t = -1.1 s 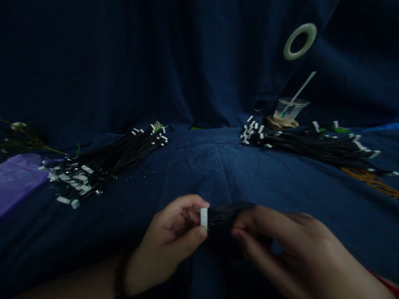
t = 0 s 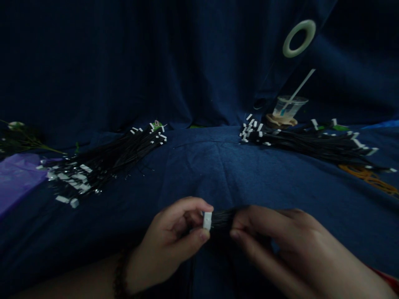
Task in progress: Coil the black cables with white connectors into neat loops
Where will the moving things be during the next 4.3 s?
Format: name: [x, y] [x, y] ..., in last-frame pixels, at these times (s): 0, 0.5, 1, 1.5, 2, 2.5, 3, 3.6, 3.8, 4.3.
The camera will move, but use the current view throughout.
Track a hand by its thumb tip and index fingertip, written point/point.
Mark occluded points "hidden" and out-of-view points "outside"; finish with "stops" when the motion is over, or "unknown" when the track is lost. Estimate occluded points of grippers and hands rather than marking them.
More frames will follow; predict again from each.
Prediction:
black cable with white connectors: [227, 221] [225, 220] [224, 218] [230, 211] [265, 208] [225, 200] [227, 223] [314, 121] hidden hidden
left hand: [205, 233]/[210, 212] [210, 233]/[214, 213] [212, 230]/[214, 211] [212, 221]/[215, 202] [204, 210]/[211, 202] [190, 217]/[193, 242] [236, 263]/outside [209, 238]/[216, 204] [207, 240]/[214, 204] [168, 152]/[164, 138]
right hand: [242, 234]/[235, 242] [238, 231]/[233, 243] [234, 233]/[225, 240] [229, 230]/[222, 195] [348, 140]/[349, 137] unknown

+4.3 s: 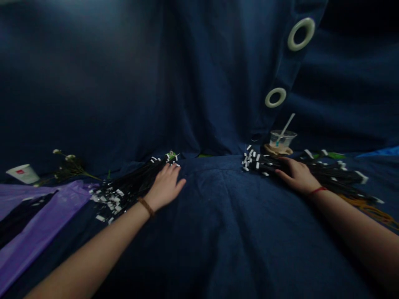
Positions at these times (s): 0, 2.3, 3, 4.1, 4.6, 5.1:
black cable with white connectors: hidden [99, 168] hidden [80, 122] [117, 161] [147, 188]
left hand: [185, 180]/[181, 168] [102, 157]/[101, 157] unknown

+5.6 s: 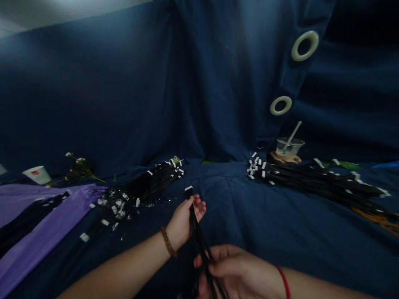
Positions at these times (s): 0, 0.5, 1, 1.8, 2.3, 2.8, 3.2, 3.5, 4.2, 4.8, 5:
black cable with white connectors: [199, 241] [209, 219] [209, 214] [213, 206] [216, 214] [212, 209] [206, 215] [205, 216] [213, 212] [226, 125] [221, 93]
left hand: [197, 189]/[198, 193] [206, 199]/[206, 194] [204, 197]/[204, 192] [207, 199]/[206, 192] [207, 199]/[206, 194] [205, 197]/[204, 194] [209, 204]/[207, 196] [210, 206]/[211, 203] [215, 224]/[220, 219] [220, 162]/[221, 150] [228, 149]/[229, 117]
right hand: [209, 252]/[193, 258] [217, 245]/[210, 238] [235, 243]/[232, 252] [248, 218]/[248, 222] unknown

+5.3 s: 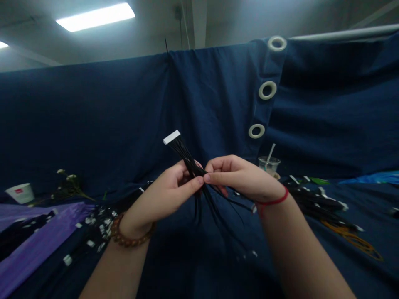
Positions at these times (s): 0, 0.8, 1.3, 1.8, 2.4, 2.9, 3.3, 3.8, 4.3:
black cable with white connectors: [201, 176] [192, 170] [185, 180] [178, 181] [187, 173] [189, 173] [183, 173] [182, 176] [187, 174]
left hand: [206, 178]/[209, 170] [193, 168]/[191, 165] [186, 156]/[181, 157] [171, 151]/[169, 152] [176, 151]/[172, 151] [192, 170]/[189, 161] [192, 161]/[188, 158] [189, 159]/[183, 165] [185, 159]/[179, 163]
right hand: [204, 181]/[211, 184] [201, 170]/[198, 179] [202, 168]/[202, 162] [197, 220]/[195, 212] [188, 177]/[190, 172] [192, 169]/[191, 166] [191, 167]/[190, 168] [185, 176]/[187, 178] [177, 182]/[179, 187]

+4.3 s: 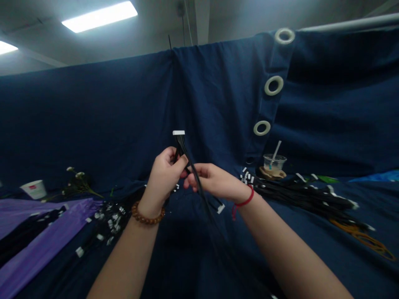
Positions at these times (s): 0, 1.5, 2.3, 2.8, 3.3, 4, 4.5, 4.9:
black cable with white connectors: [192, 170] [198, 159] [203, 159] [200, 159] [190, 160] [199, 161] stops
left hand: [190, 156]/[184, 159] [194, 160]/[191, 159] [193, 157]/[192, 158] [192, 159]/[190, 166] [180, 146]/[177, 157] [195, 158]/[199, 164] [198, 161]/[200, 160] [196, 159]/[198, 157]
right hand: [183, 177]/[184, 183] [200, 156]/[202, 166] [202, 158]/[201, 159] [200, 159]/[201, 162] [204, 174]/[197, 169] [200, 167]/[197, 165] [207, 160]/[203, 159] [201, 160]/[200, 163]

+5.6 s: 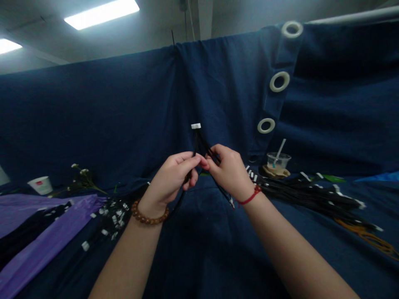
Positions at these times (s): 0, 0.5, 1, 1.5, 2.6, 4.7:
black cable with white connectors: [204, 159] [203, 157] [206, 169] [204, 167] [210, 166] [170, 162]
left hand: [202, 157]/[207, 166] [198, 153]/[204, 149] [205, 159]/[215, 149] [205, 157]/[210, 147] [208, 157]/[210, 148] [168, 147]/[156, 134]
right hand: [208, 158]/[208, 160] [208, 159]/[207, 156] [205, 162]/[204, 160] [203, 163]/[203, 159] [199, 177]/[197, 173] [185, 197]/[177, 189]

